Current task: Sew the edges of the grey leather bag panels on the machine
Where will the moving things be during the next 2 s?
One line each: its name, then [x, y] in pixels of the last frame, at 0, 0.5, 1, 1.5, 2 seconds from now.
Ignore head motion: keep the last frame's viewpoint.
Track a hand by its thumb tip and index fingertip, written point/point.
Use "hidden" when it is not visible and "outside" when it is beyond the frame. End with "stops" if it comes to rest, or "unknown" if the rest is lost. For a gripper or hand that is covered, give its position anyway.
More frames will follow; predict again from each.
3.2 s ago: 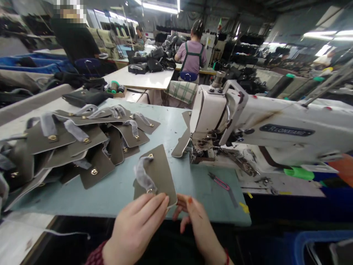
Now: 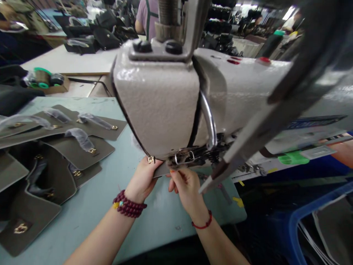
left hand: [170, 159]/[169, 158] [168, 163]/[169, 164] [170, 170]/[169, 172] [169, 166]/[168, 169] [166, 163]/[162, 169]
right hand: [172, 169]/[170, 188] [172, 170]/[171, 189] [171, 171]/[169, 184] [172, 167]/[167, 181] [171, 174]/[165, 185]

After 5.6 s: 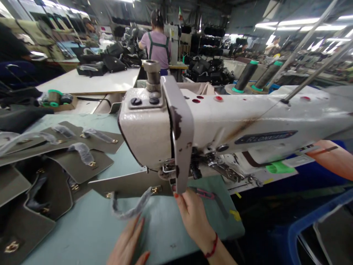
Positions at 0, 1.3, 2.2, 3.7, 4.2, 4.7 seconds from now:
grey leather bag panel with plastic-wrapped handle: [132, 186] [121, 195] [123, 194] [119, 197] [123, 188] [137, 182]
left hand: [140, 241]/[143, 217] [157, 185]/[158, 172] [156, 189]/[155, 175] [158, 186]/[156, 176] unknown
right hand: [178, 193]/[172, 191] [168, 182]/[165, 187] [169, 183]/[166, 194] [168, 191]/[161, 199] [167, 182]/[160, 192] [166, 175]/[163, 196]

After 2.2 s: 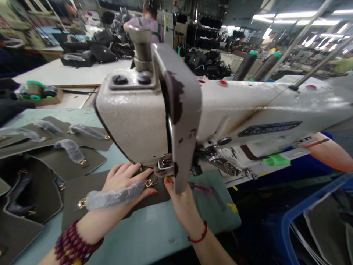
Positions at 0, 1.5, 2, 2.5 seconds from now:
grey leather bag panel with plastic-wrapped handle: [117, 193] [112, 196] [116, 186] [132, 179]
right hand: [166, 179]/[164, 191] [165, 187]/[158, 196] [164, 178]/[157, 189] [163, 171]/[161, 193]

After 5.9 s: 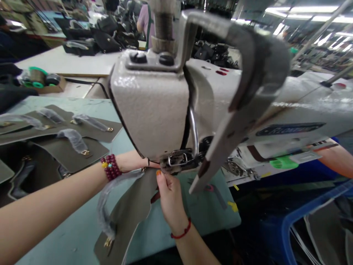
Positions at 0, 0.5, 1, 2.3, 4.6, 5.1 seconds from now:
grey leather bag panel with plastic-wrapped handle: [132, 206] [160, 219] [161, 221] [159, 203] [143, 176] [144, 176]
right hand: [158, 172]/[158, 188] [166, 173]/[173, 186] [169, 202]/[164, 213] [168, 171]/[166, 187] [161, 169]/[155, 180] [163, 178]/[155, 182]

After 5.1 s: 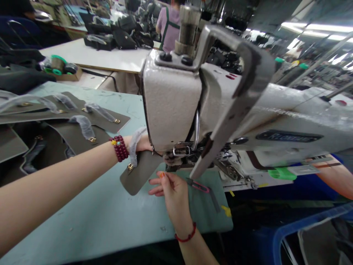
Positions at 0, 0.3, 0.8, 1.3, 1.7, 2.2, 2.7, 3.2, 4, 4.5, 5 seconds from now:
grey leather bag panel with plastic-wrapped handle: [145, 168] [146, 168] [156, 182] [154, 179] [156, 177] [156, 175] [158, 176] [158, 177] [159, 172] [157, 172] [150, 172]
right hand: [163, 172]/[154, 176] [161, 172]/[154, 176] [165, 172]/[162, 183] [165, 170]/[167, 186] [166, 167]/[170, 182] [166, 167]/[167, 182] [178, 171]/[182, 185] [178, 168]/[177, 173] [176, 172]/[173, 180] [169, 172]/[167, 184] [165, 172]/[166, 184]

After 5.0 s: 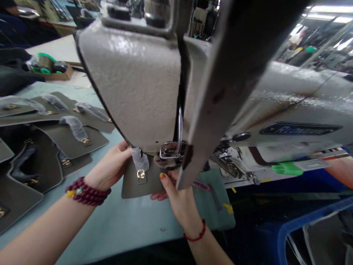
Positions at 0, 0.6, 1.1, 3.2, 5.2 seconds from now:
grey leather bag panel with plastic-wrapped handle: [145, 173] [143, 175] [146, 176] [135, 172] [116, 172]
left hand: [140, 147]/[142, 140] [156, 182]/[154, 196] [156, 183]/[158, 184] [145, 199]/[146, 185] unknown
right hand: [160, 173]/[162, 185] [160, 183]/[159, 196] [163, 184]/[160, 201] [172, 174]/[168, 187] [163, 167]/[155, 184]

